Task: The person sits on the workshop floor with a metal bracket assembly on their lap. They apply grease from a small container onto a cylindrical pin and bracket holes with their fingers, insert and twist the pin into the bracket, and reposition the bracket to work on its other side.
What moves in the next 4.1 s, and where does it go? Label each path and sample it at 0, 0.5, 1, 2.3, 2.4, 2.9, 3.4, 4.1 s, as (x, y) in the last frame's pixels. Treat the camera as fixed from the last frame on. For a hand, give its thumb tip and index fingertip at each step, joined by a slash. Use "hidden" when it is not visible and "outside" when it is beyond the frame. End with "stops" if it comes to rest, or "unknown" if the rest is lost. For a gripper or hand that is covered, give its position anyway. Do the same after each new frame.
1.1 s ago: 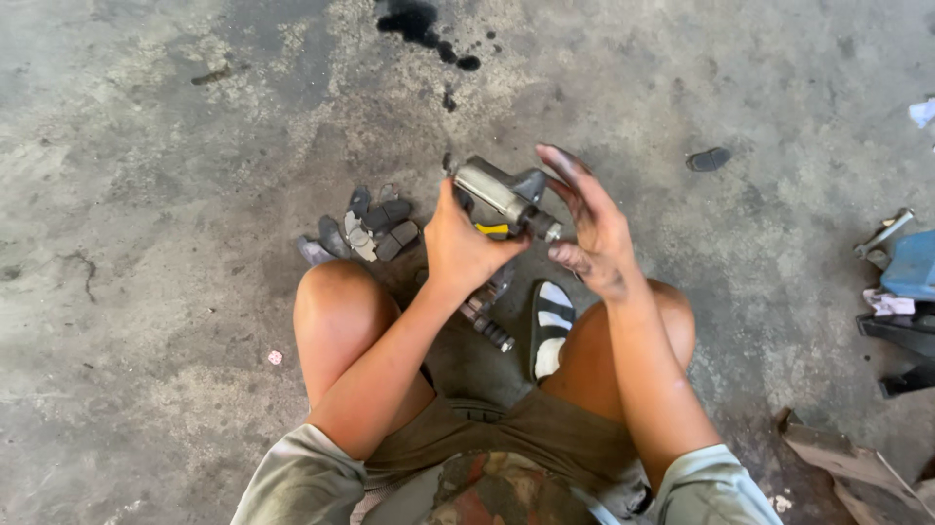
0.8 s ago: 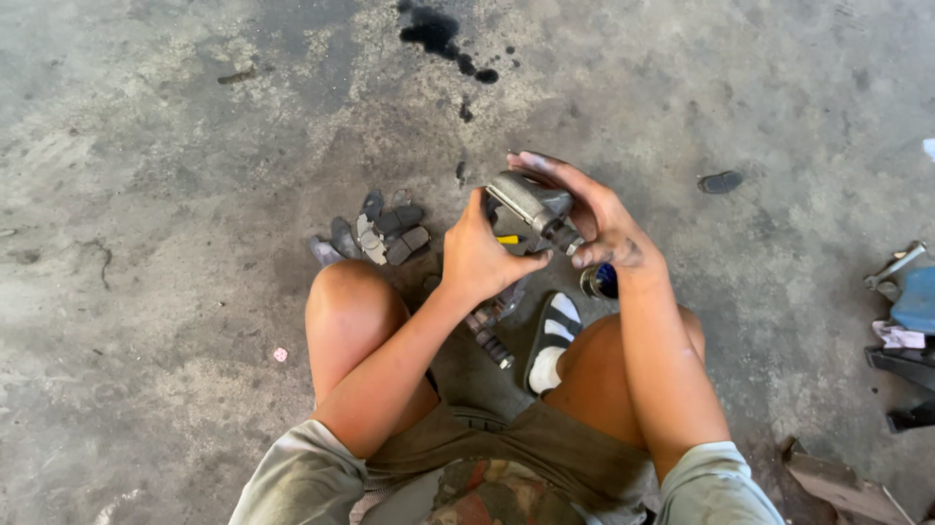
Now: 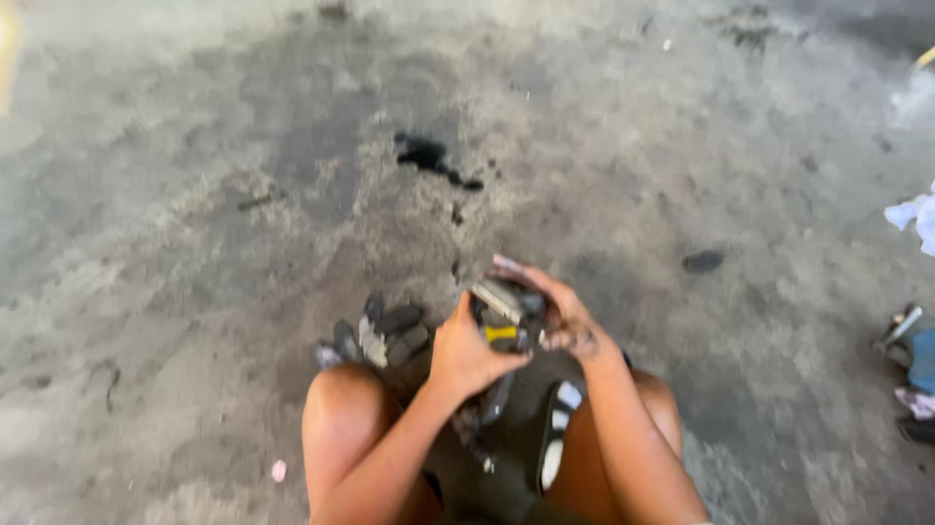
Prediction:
metal brake caliper bracket with slide pins: (492, 365) (493, 368) (493, 368) (493, 362) (472, 351) (446, 306) (477, 287) (516, 322)
left hand: (529, 356)/(484, 291) (531, 363)/(486, 306) (534, 362)/(491, 307) (529, 347)/(501, 298) (509, 334)/(490, 288) (482, 290)/(454, 247) (503, 264)/(493, 262) (525, 295)/(506, 288)
right hand: (549, 345)/(502, 263) (541, 334)/(503, 267) (538, 334)/(508, 265) (579, 278)/(551, 250) (597, 304)/(573, 263) (553, 316)/(548, 314) (557, 264)/(543, 274) (563, 313)/(525, 314)

